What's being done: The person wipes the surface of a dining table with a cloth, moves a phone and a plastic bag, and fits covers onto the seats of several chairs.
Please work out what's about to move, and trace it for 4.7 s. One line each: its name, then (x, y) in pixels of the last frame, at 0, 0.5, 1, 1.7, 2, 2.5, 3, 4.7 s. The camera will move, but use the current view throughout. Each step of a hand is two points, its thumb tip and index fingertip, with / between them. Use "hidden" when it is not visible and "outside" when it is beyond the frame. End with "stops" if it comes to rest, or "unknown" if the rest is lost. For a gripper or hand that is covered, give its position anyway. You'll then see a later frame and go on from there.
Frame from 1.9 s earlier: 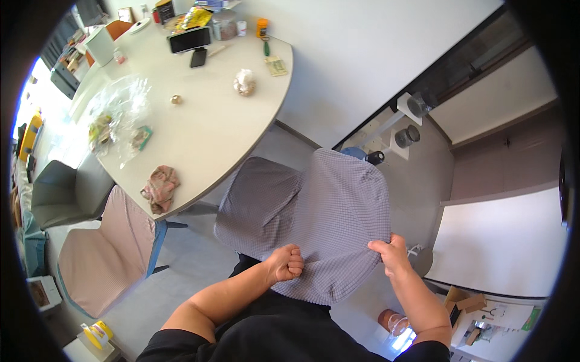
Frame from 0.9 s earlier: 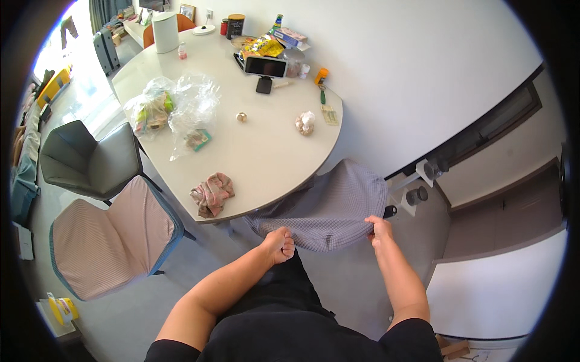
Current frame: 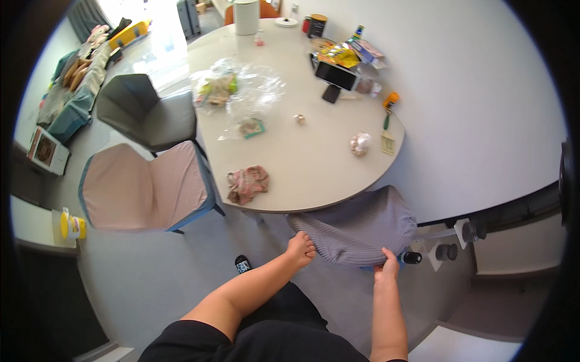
chair with pink and blue cover: (145, 188) (145, 188) (145, 188) (149, 194) (171, 199) (188, 176) (190, 172) (177, 168)
dark grey armchair: (145, 113) (145, 113) (145, 113) (145, 113) (145, 113) (145, 113) (145, 113) (131, 85)
left hand: (306, 232)/(302, 240) (188, 220)/(182, 233) (95, 192)/(92, 201) (96, 190)/(96, 192) (121, 190)/(127, 192) (148, 148)/(153, 148) (148, 148)/(144, 150) (108, 109)/(103, 111)
right hand: (384, 248)/(384, 246) (315, 262)/(313, 263) (130, 226)/(143, 239) (143, 232)/(149, 233) (187, 234)/(194, 231) (197, 214)/(205, 215) (205, 212)/(214, 214) (113, 114)/(114, 115)

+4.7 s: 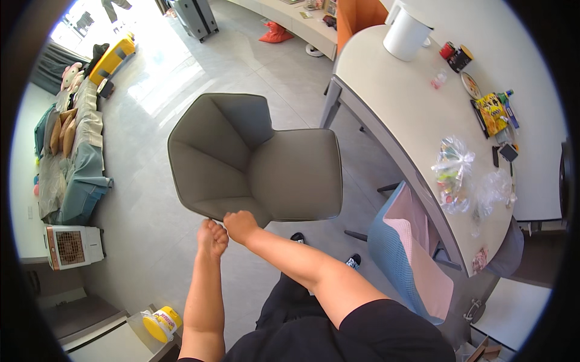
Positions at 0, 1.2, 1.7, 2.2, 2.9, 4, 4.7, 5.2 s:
dark grey armchair: (252, 165) (293, 81) stops
knotted plastic bag of rubbish: (453, 176) (453, 176) (478, 161) (510, 215) (495, 222) stops
pink patterned cloth: (479, 260) (479, 260) (479, 260) (479, 260) (475, 256) (465, 134) (467, 108) (448, 78)
left hand: (209, 219)/(207, 230) (405, 172)/(401, 177) (448, 165)/(450, 167) (484, 204)/(483, 201) (459, 204)/(459, 202) (418, 101)/(419, 101) (427, 101)/(429, 103) (428, 100)/(428, 101)
right hand: (230, 226)/(231, 224) (437, 186)/(465, 178) (483, 171)/(486, 169) (513, 223)/(516, 222) (461, 261)/(467, 260) (458, 143)/(463, 140) (456, 110)/(460, 106) (438, 84)/(439, 76)

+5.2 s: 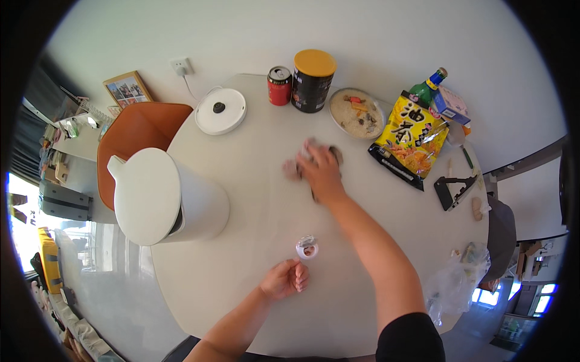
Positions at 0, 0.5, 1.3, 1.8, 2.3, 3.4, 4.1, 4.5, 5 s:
pink patterned cloth: (311, 165) (336, 193) (365, 253) (365, 253) (327, 251) (279, 225) (258, 181) (334, 274) (316, 236)
small bottle with foil lid: (307, 247) (307, 247) (336, 293) (320, 311) (252, 281) (244, 242) (241, 243) (247, 277) (257, 302)
left hand: (296, 258)/(294, 275) (294, 257)/(293, 271) (290, 261)/(298, 267) (310, 281)/(320, 286) (252, 260)/(258, 264) (248, 232)/(254, 232) (244, 233)/(251, 234) (249, 260)/(255, 264) (258, 286)/(263, 289)
right hand: (303, 173)/(296, 159) (325, 203)/(321, 189) (313, 294)/(336, 281) (316, 324)/(336, 297) (323, 253)/(322, 243) (286, 220)/(285, 211) (263, 192)/(252, 188) (341, 270)/(338, 259) (315, 242)/(307, 234)

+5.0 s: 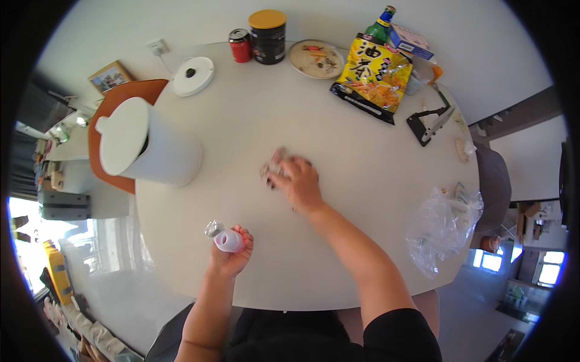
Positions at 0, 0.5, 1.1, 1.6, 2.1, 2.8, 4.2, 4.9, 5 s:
pink patterned cloth: (281, 170) (274, 146) (198, 221) (167, 234) (256, 194) (315, 155) (391, 194) (385, 154) (346, 138)
small bottle with foil lid: (227, 240) (212, 275) (178, 276) (172, 289) (181, 280) (198, 258) (242, 225) (237, 224) (235, 226)
left hand: (231, 228)/(235, 230) (210, 264)/(215, 264) (174, 267)/(176, 264) (167, 277)/(168, 278) (178, 265)/(180, 267) (195, 245)/(200, 248) (239, 216)/(248, 216) stops
right hand: (284, 180)/(275, 172) (269, 155)/(269, 143) (202, 225)/(192, 227) (175, 240)/(167, 245) (258, 204)/(244, 208) (313, 163)/(299, 156) (378, 193)/(383, 181) (375, 153)/(381, 144) (341, 146)/(343, 135)

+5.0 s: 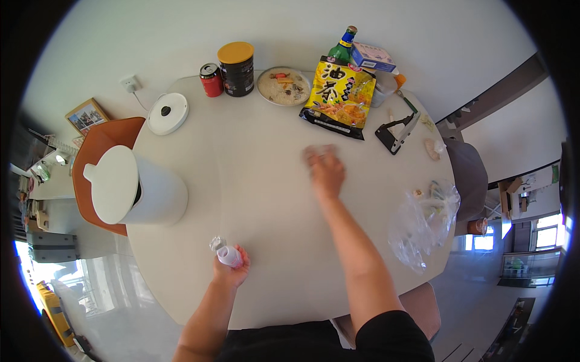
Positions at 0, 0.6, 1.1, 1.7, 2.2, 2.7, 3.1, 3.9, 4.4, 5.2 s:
pink patterned cloth: (320, 157) (288, 152) (244, 130) (239, 189) (239, 189) (239, 189) (228, 216) (158, 178) (168, 202) (218, 262)
small bottle with foil lid: (228, 255) (206, 225) (212, 234) (125, 236) (146, 206) (171, 157) (167, 227) (154, 259) (152, 258) (177, 272)
white electric kettle: (134, 187) (134, 187) (134, 187) (134, 187) (152, 154) (184, 115) stops
left hand: (228, 247)/(235, 246) (202, 216)/(208, 214) (205, 224)/(211, 222) (119, 230)/(123, 220) (142, 201)/(145, 196) (164, 158)/(168, 151) (159, 220)/(163, 217) (146, 248)/(149, 247) (145, 247)/(147, 247) (169, 265)/(174, 261)
right hand: (316, 167)/(316, 156) (284, 160)/(280, 150) (239, 140)/(231, 131) (177, 222)/(178, 179) (187, 164)/(196, 137) (219, 116)/(215, 108) (215, 228)/(203, 213) (150, 187)/(141, 179) (162, 212)/(149, 207) (210, 268)/(199, 266)

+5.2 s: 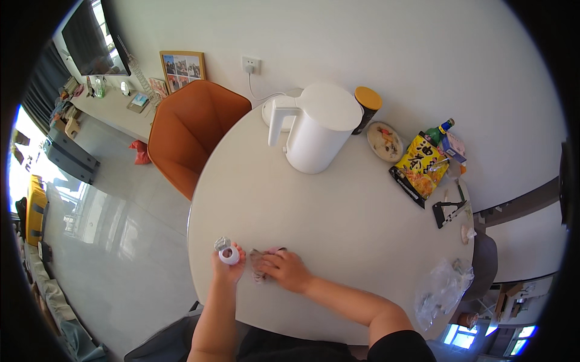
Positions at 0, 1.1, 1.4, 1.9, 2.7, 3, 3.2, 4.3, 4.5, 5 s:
pink patterned cloth: (267, 262) (235, 235) (257, 158) (208, 237) (205, 275) (252, 300) (277, 193) (367, 249) (382, 249) (374, 274)
small bottle with foil lid: (228, 254) (218, 277) (221, 280) (206, 285) (189, 309) (185, 310) (204, 307) (271, 298) (275, 296) (289, 313)
left hand: (223, 244)/(232, 244) (209, 264)/(216, 264) (210, 264)/(217, 266) (195, 273)/(201, 274) (182, 297)/(185, 298) (179, 299)/(183, 299) (199, 297)/(203, 299) (272, 285)/(277, 290) (277, 283)/(282, 288) (294, 297)/(301, 304)
right hand: (270, 264)/(261, 259) (240, 246)/(227, 244) (255, 168)/(247, 160) (213, 245)/(201, 249) (211, 285)/(203, 289) (251, 308)/(246, 312) (271, 208)/(263, 206) (373, 261)/(371, 253) (386, 260)/(385, 250) (379, 285)/(381, 275)

